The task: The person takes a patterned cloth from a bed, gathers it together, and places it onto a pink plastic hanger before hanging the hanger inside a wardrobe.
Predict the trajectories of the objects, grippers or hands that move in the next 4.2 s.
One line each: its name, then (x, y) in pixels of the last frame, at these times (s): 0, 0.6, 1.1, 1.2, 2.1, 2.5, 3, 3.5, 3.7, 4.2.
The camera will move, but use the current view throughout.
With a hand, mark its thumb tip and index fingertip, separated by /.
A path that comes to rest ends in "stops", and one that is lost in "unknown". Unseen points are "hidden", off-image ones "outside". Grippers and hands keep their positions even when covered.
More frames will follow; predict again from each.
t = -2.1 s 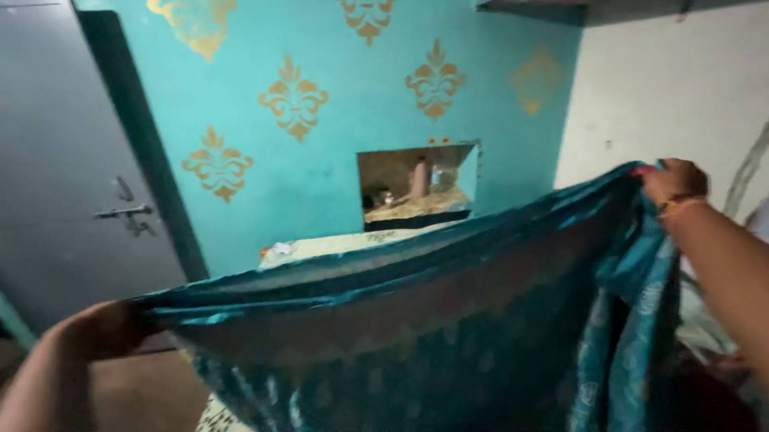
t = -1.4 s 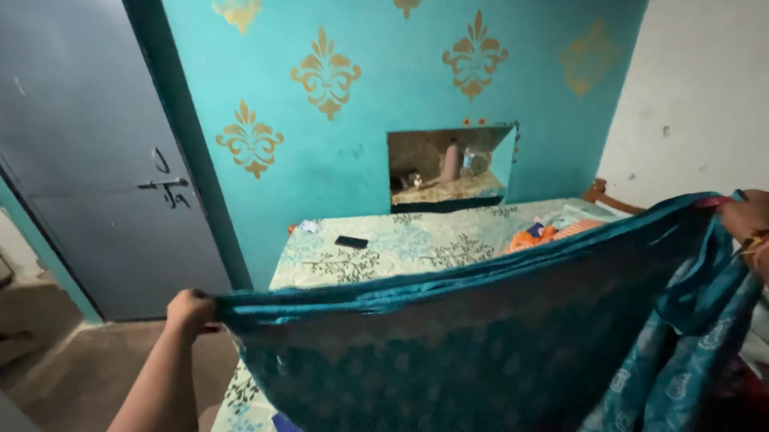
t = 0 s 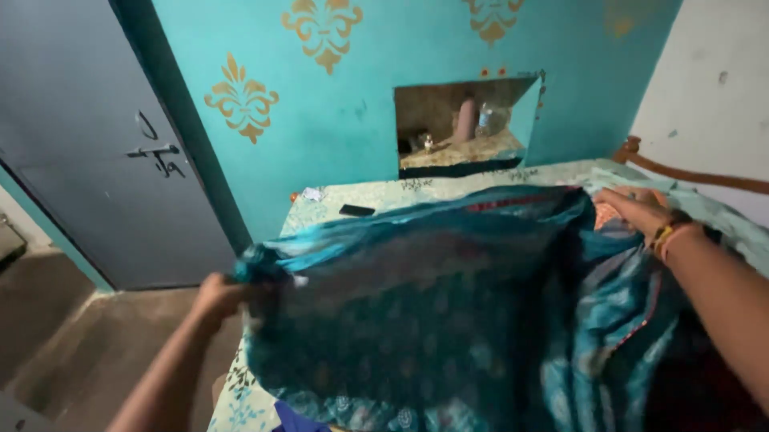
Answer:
teal paisley-patterned cloth: (457, 318) (463, 409) (484, 426) outside outside (502, 431) (512, 425) (510, 420) (505, 414) outside
left hand: (257, 289)/(252, 294) (402, 381)/(393, 375) (421, 383)/(420, 400) (431, 402)/(441, 419) outside outside outside/(562, 426) outside outside (564, 428)/(573, 419)
right hand: (597, 200)/(606, 211) (607, 374)/(611, 390) (638, 402)/(614, 417) (629, 401)/(601, 410) outside outside outside outside outside outside

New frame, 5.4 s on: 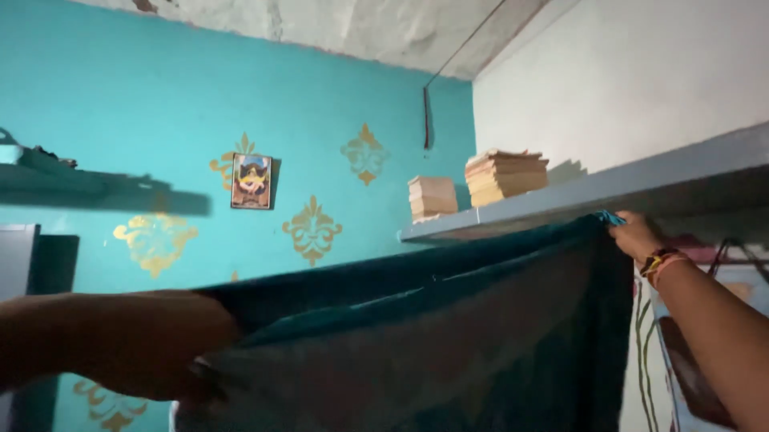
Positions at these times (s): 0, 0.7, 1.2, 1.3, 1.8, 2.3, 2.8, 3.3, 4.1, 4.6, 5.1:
teal paisley-patterned cloth: (445, 342) (386, 431) outside outside outside outside outside outside outside outside (415, 369)
left hand: (211, 390)/(195, 383) (187, 363)/(185, 353) outside outside outside outside outside outside outside (356, 371)/(354, 356) (358, 259)/(351, 230)
right hand: (606, 223)/(606, 221) (569, 290)/(569, 287) (569, 333)/(563, 326) (576, 333)/(568, 324) outside outside outside outside outside (492, 342)/(480, 334) (506, 237)/(496, 230)

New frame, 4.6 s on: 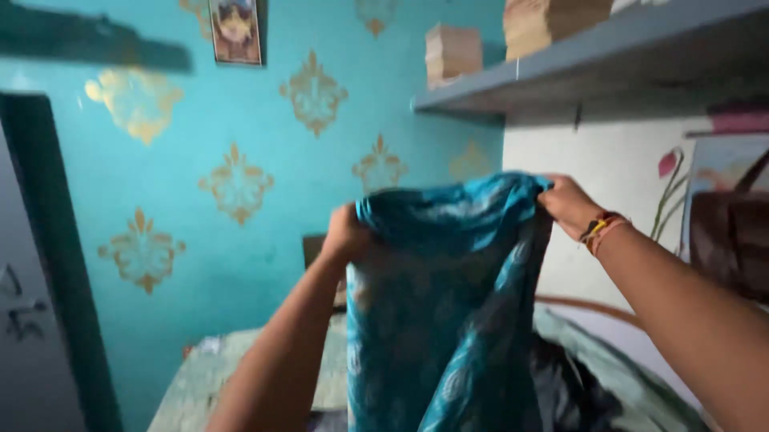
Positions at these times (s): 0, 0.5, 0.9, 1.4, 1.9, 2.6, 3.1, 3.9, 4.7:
teal paisley-patterned cloth: (442, 312) (448, 223) (461, 236) (441, 296) (412, 194) outside outside outside outside
left hand: (379, 225)/(376, 211) (388, 83)/(378, 39) (380, 68)/(384, 39) (381, 228)/(381, 219) (373, 66)/(374, 49) outside outside outside outside
right hand: (533, 199)/(520, 190) (586, 61)/(572, 51) (619, 59)/(604, 60) (525, 219)/(515, 222) (514, 99)/(515, 91) outside/(565, 417) outside outside outside

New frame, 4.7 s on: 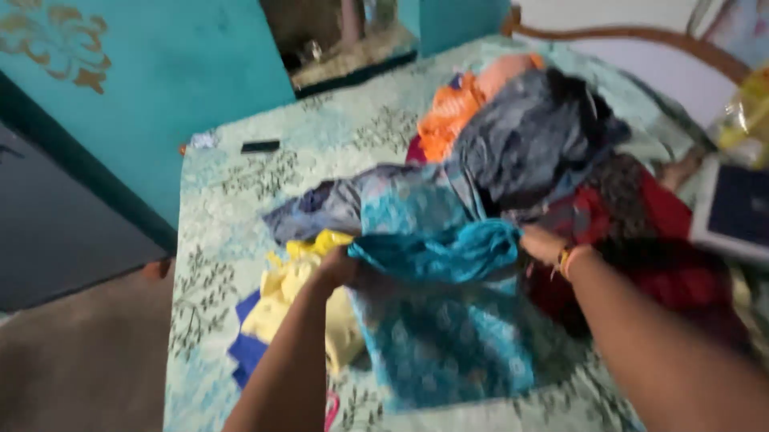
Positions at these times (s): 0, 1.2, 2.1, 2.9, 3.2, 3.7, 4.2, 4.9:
teal paisley-patterned cloth: (442, 294) (434, 243) (435, 246) (453, 304) (451, 311) (446, 305) stops
pink plastic hanger: (332, 408) (332, 408) (332, 408) (332, 408) (332, 408) (332, 408) outside outside
left hand: (367, 259)/(367, 251) (399, 304)/(385, 304) (400, 335)/(390, 339) (403, 399)/(398, 400) (371, 411)/(371, 410) outside outside outside
right hand: (521, 237)/(518, 245) (504, 299)/(524, 296) (495, 310)/(497, 311) (539, 369)/(545, 368) (537, 358)/(547, 363) (474, 351)/(468, 354) (437, 337)/(436, 342) (453, 341)/(451, 342)

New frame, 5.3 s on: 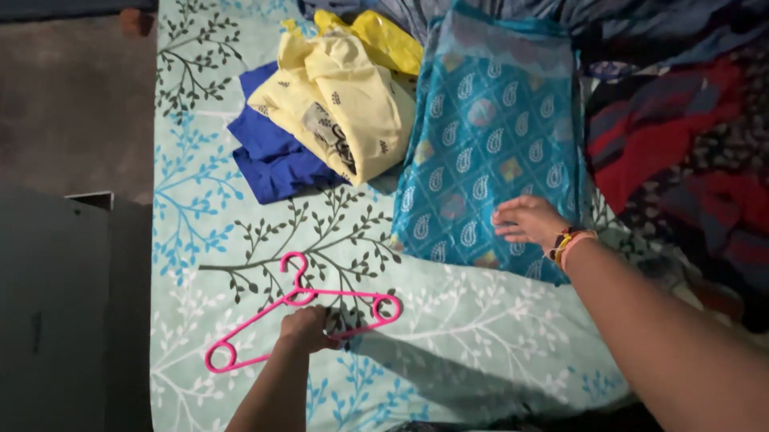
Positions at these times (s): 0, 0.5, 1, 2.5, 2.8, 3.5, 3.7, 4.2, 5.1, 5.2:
teal paisley-patterned cloth: (495, 144) (495, 144) (495, 144) (495, 144) (497, 144) (502, 134) (496, 134) (476, 154) (471, 152) (473, 147)
pink plastic hanger: (303, 318) (297, 258) (406, 202) (431, 261) (453, 259) (474, 204) (499, 183) (458, 208) (466, 196) (464, 196)
left hand: (334, 345)/(323, 323) (323, 284)/(325, 276) (411, 239)/(417, 232) (448, 285)/(439, 253) (443, 247)/(404, 246) (440, 223)/(436, 223) (414, 217)/(411, 216) (410, 230)/(399, 234) (464, 226)/(454, 228) (461, 214)/(454, 217)
right hand: (499, 215)/(499, 212) (469, 231)/(471, 217) (489, 237)/(498, 186) (456, 242)/(466, 251) (465, 239)/(479, 248) (495, 203)/(504, 215) (520, 187)/(530, 202) (477, 214)/(488, 231) (486, 201)/(497, 212) (484, 202)/(494, 212)

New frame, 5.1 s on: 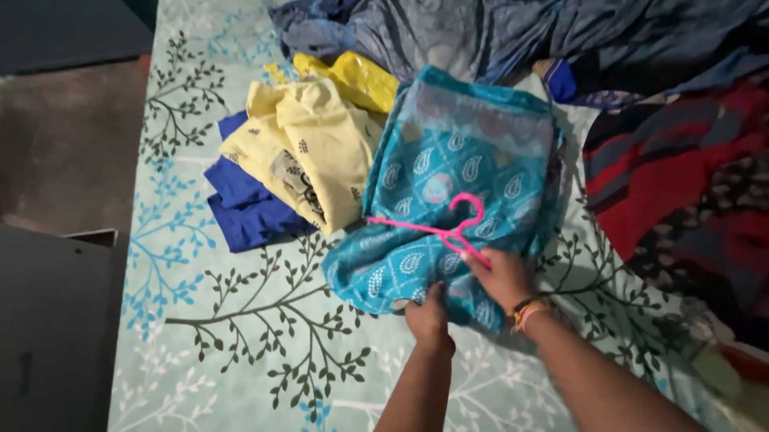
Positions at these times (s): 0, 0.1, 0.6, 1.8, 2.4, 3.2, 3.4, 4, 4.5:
teal paisley-patterned cloth: (451, 198) (450, 193) (456, 241) outside outside outside hidden hidden hidden
pink plastic hanger: (451, 242) (448, 242) (485, 162) hidden hidden hidden hidden hidden hidden
left hand: (442, 281)/(433, 282) (436, 270)/(431, 271) (448, 334)/(431, 325) unknown
right hand: (464, 255)/(480, 266) (462, 256)/(476, 266) (506, 179)/(518, 188) unknown

